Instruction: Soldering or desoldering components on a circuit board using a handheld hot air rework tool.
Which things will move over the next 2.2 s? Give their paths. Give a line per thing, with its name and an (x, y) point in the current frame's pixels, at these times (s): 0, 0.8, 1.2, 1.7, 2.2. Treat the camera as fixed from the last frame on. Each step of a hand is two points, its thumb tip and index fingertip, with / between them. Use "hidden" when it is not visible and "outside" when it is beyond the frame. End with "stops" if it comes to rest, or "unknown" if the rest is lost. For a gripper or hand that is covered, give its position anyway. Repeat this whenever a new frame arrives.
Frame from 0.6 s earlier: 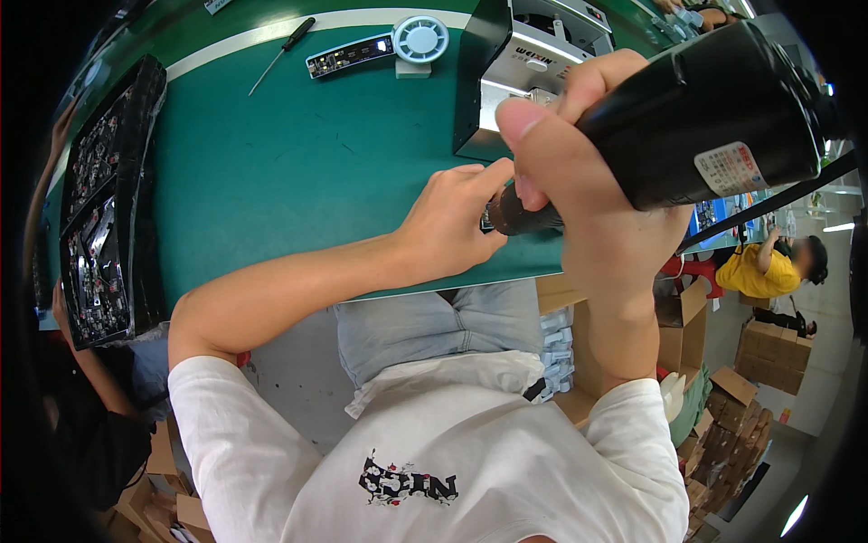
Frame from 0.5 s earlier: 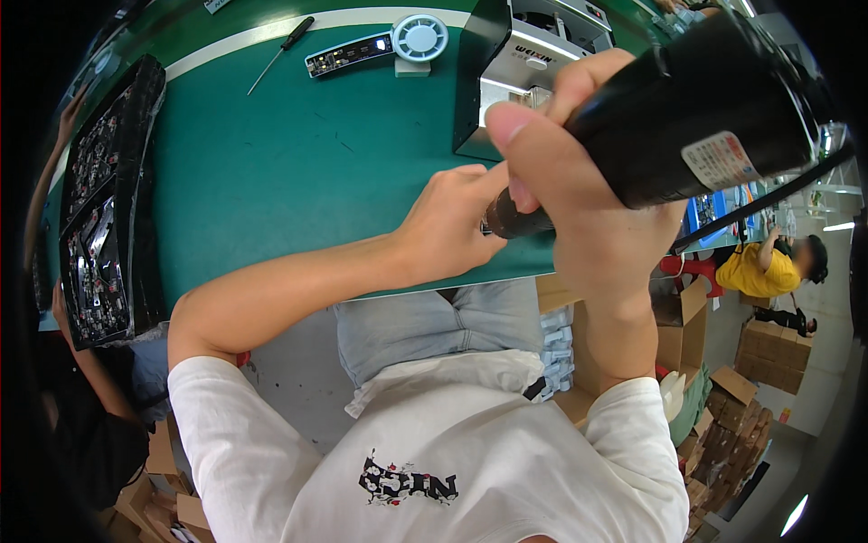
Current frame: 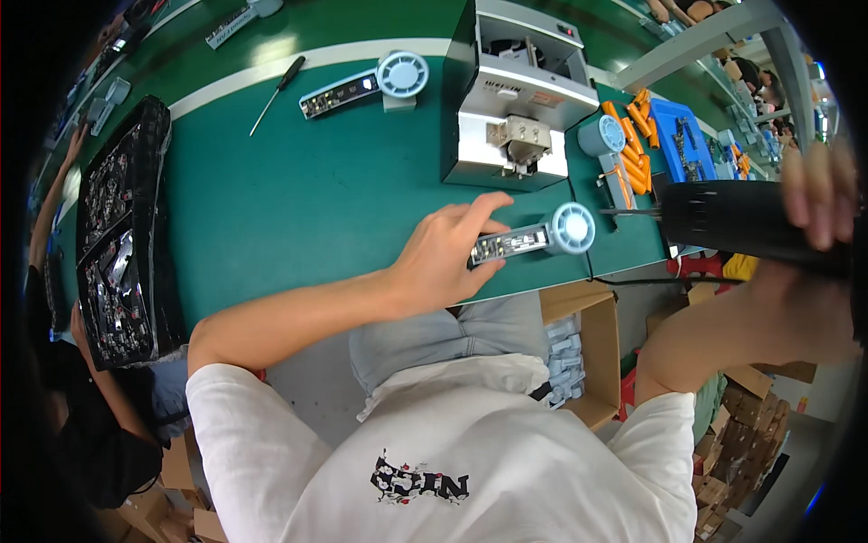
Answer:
black electric screwdriver: (753, 220) (614, 215) (618, 220) (616, 245) (652, 61)
left hand: (497, 264)/(510, 204) (492, 247)/(509, 201) (491, 249)/(507, 203) (490, 250)/(507, 207) (491, 258)/(497, 230)

